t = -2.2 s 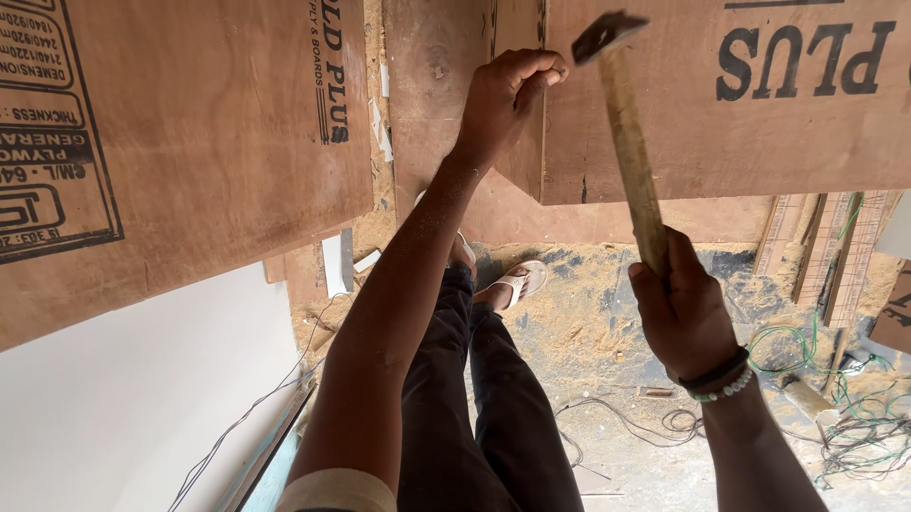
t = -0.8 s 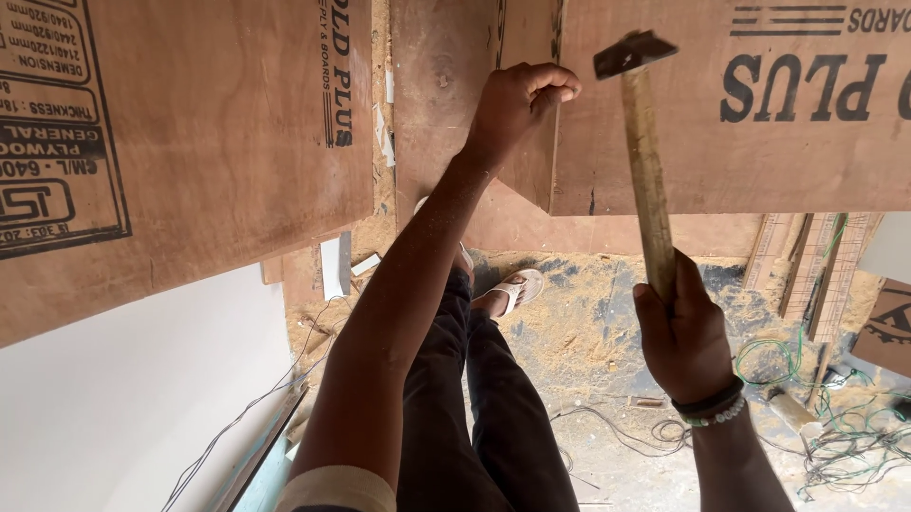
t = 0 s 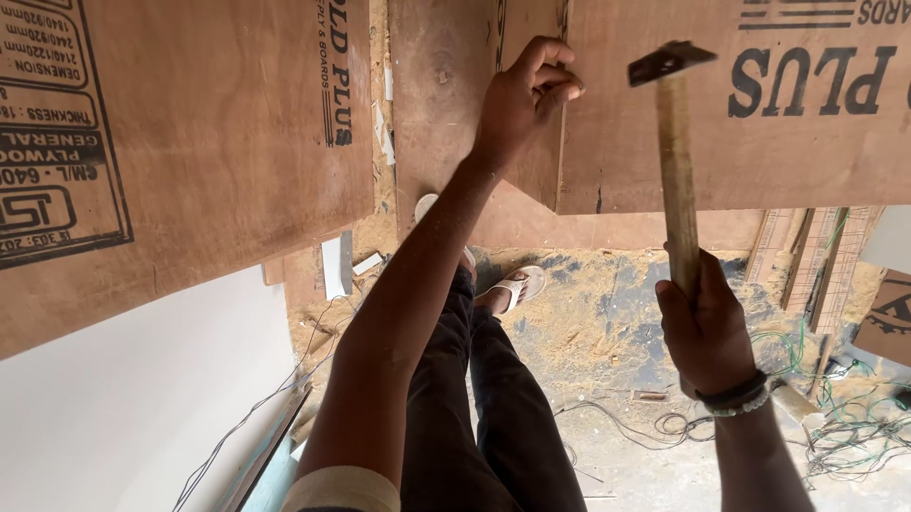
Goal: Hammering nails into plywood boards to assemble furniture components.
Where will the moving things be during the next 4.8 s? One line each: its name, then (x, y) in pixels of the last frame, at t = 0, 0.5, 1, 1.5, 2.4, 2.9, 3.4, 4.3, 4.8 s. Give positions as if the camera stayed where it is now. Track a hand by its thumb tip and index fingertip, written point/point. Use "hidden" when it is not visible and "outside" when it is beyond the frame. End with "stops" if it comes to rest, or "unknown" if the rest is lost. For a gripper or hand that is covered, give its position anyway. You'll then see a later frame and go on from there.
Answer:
wooden-handled hammer: (676, 182) (661, 213) (687, 169) (799, 150) (800, 184) (665, 201) (636, 207) (740, 172) (801, 221)
steel nail: (576, 85) (589, 103) (589, 103) hidden hidden hidden hidden hidden hidden
left hand: (580, 83)/(569, 51) (618, 149)/(569, 100) (615, 149)/(572, 99) (608, 156)/(571, 107) (605, 167)/(568, 122) (606, 164)/(564, 123) (613, 159)/(557, 123) (625, 181)/(552, 112) (623, 187)/(555, 115)
right hand: (661, 290)/(670, 258) (645, 314)/(652, 279) (666, 288)/(677, 253) (702, 283)/(718, 249) (673, 277)/(681, 252) (647, 276)/(650, 264) (630, 277)/(630, 267) (678, 277)/(676, 264) (680, 276)/(677, 266)

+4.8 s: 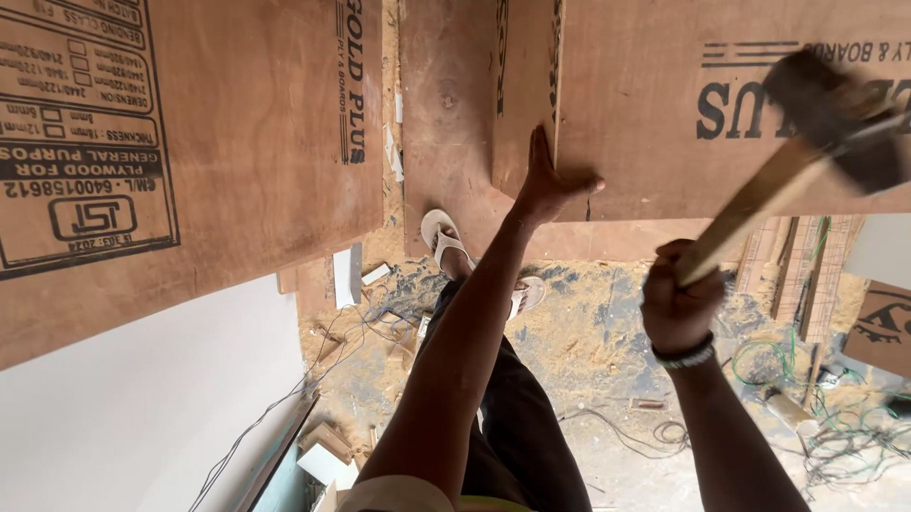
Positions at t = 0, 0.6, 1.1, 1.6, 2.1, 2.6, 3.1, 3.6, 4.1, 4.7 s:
wooden-handled hammer: (754, 202) (616, 228) (538, 133) (571, 129) (810, 8) (816, 1) (803, 18) outside (817, 25) (815, 35)
left hand: (600, 186)/(534, 125) (586, 183)/(532, 128) (570, 233)/(519, 208) (533, 224)/(548, 233) (556, 83)/(538, 57) outside outside outside outside outside
right hand: (655, 260)/(652, 251) (638, 296)/(634, 287) (617, 168)/(582, 127) (627, 146)/(618, 123) (760, 89)/(800, 64) (762, 81)/(800, 62) (759, 90)/(791, 78) (771, 79)/(799, 64) (785, 83)/(807, 71) (792, 91)/(816, 63)

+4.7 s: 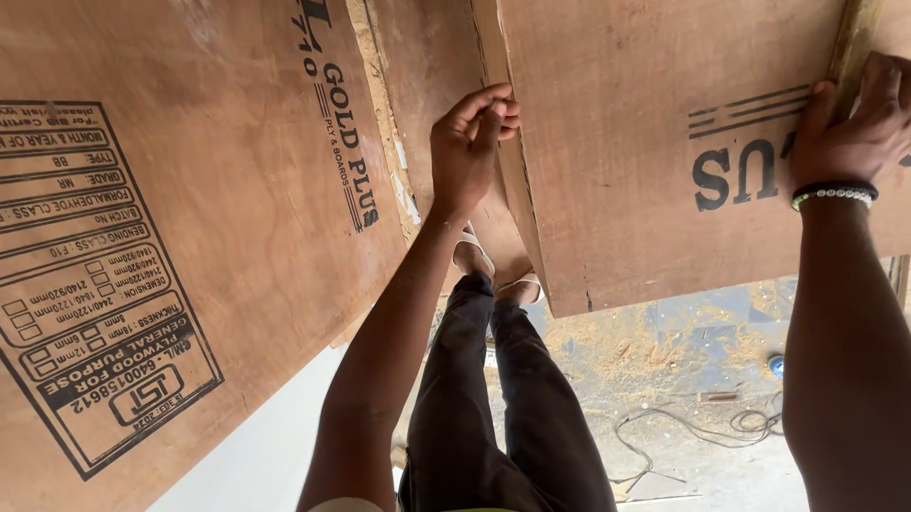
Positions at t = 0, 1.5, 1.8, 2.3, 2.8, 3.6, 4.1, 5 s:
wooden-handled hammer: (850, 50) (743, 155) (626, 160) (613, 149) (613, 137) (618, 120) (665, 104) (622, 184)
steel nail: (508, 102) (518, 54) (526, 61) (531, 64) (522, 69) (519, 68) (517, 72) (524, 93)
left hand: (502, 105)/(509, 88) (525, 66)/(526, 64) (531, 70)/(531, 67) (529, 74)/(526, 70) (523, 73)/(520, 75) (518, 77)/(518, 75) (516, 79)/(515, 80) (553, 137)/(510, 108)
right hand: (836, 113)/(859, 82) (756, 219)/(742, 209) (632, 265)/(635, 228) (629, 252)/(636, 214) (635, 255)/(641, 209) (632, 238)/(633, 192) (638, 221)/(654, 179) (623, 220)/(590, 230)

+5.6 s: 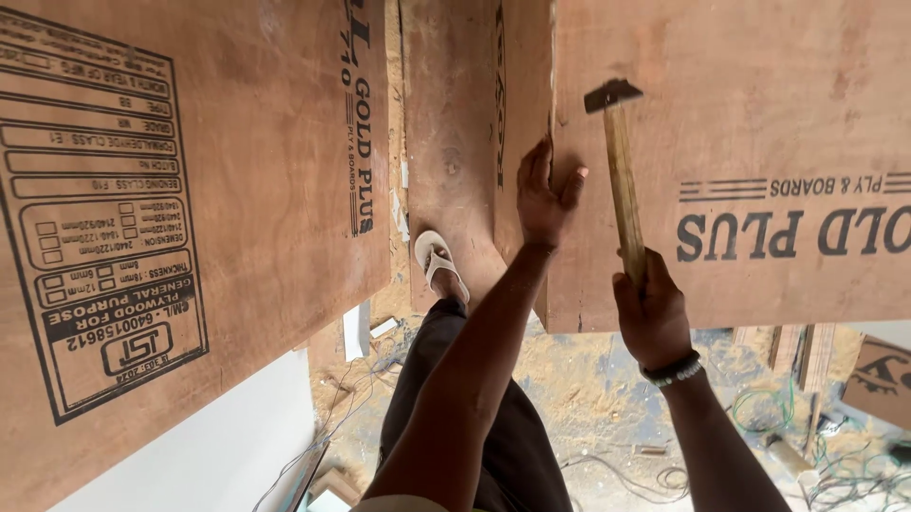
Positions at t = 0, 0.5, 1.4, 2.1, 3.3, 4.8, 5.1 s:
wooden-handled hammer: (625, 199) (508, 215) (547, 185) (669, 239) (730, 205) (645, 170) (612, 183)
left hand: (581, 165)/(546, 135) (584, 164)/(535, 153) (575, 161)/(550, 157) (613, 169)/(542, 146) (613, 174)/(547, 148) (608, 166)/(544, 141) (606, 166)/(544, 142)
right hand: (628, 266)/(633, 245) (542, 279)/(534, 218) (556, 239)/(535, 237) (656, 314)/(660, 274) (657, 278)/(658, 260) (630, 256)/(631, 247) (619, 255)/(625, 250)

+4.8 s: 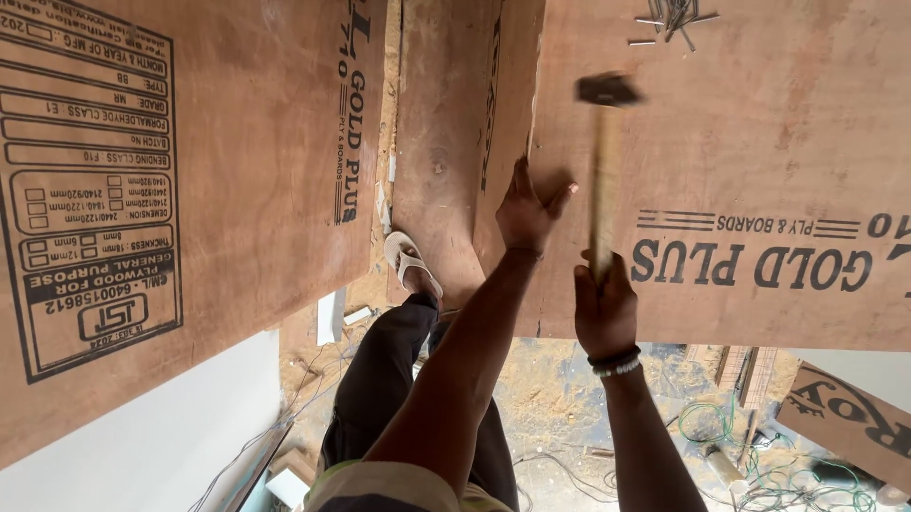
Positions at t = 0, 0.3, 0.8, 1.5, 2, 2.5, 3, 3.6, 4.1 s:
wooden-handled hammer: (604, 192) (574, 199) (627, 206) (570, 213) (664, 231) (583, 219) (622, 208) (705, 161) (709, 163)
left hand: (575, 184)/(521, 151) (574, 184)/(521, 153) (576, 188)/(519, 157) (572, 189)/(519, 159) (578, 189)/(520, 157) (575, 190)/(517, 160) (579, 189)/(519, 157) (572, 187)/(514, 159) (530, 159)/(511, 132)
right hand: (579, 269)/(582, 261) (571, 267)/(578, 263) (592, 279)/(596, 269) (577, 276)/(586, 269) (603, 273)/(611, 266) (607, 268)/(614, 261) (621, 257)/(629, 253) (667, 219)/(701, 206) (677, 215)/(711, 200)

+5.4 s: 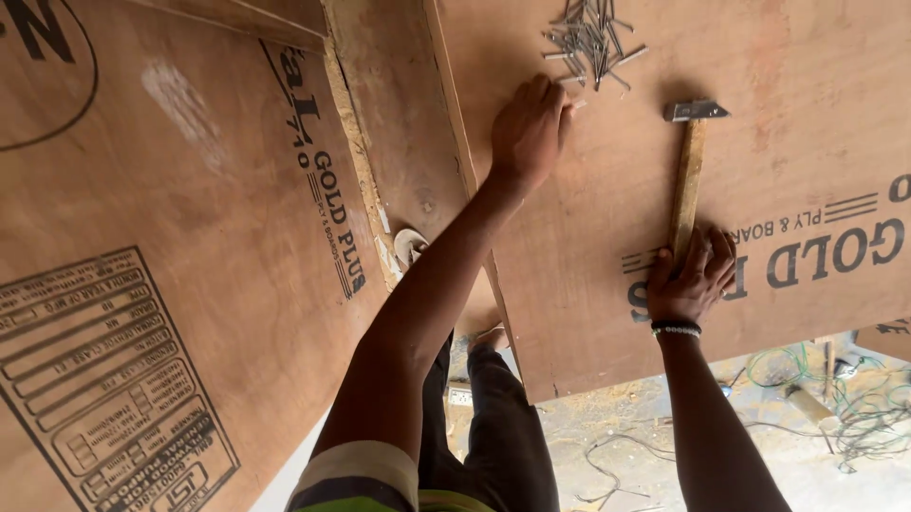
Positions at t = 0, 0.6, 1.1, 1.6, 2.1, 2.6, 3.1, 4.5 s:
wooden-handled hammer: (688, 188) (693, 182) (695, 176) (693, 173) (695, 174) (674, 215) (521, 191) (536, 174)
steel nail: (575, 105) (516, 108) (469, 111) (462, 96) (457, 92) (453, 87) stops
left hand: (571, 110)/(561, 103) (435, 154)/(439, 144) (465, 116)/(472, 114) (456, 94)/(463, 96) (452, 81)/(443, 77) (447, 78)/(450, 76) (444, 83)/(443, 88) (505, 121)/(436, 87)
right hand: (665, 248)/(697, 229) (667, 239)/(701, 220) (673, 241)/(703, 222) (674, 243)/(703, 222) (674, 243)/(703, 222) (657, 276)/(672, 250) (528, 262)/(528, 239) (543, 252)/(538, 226)

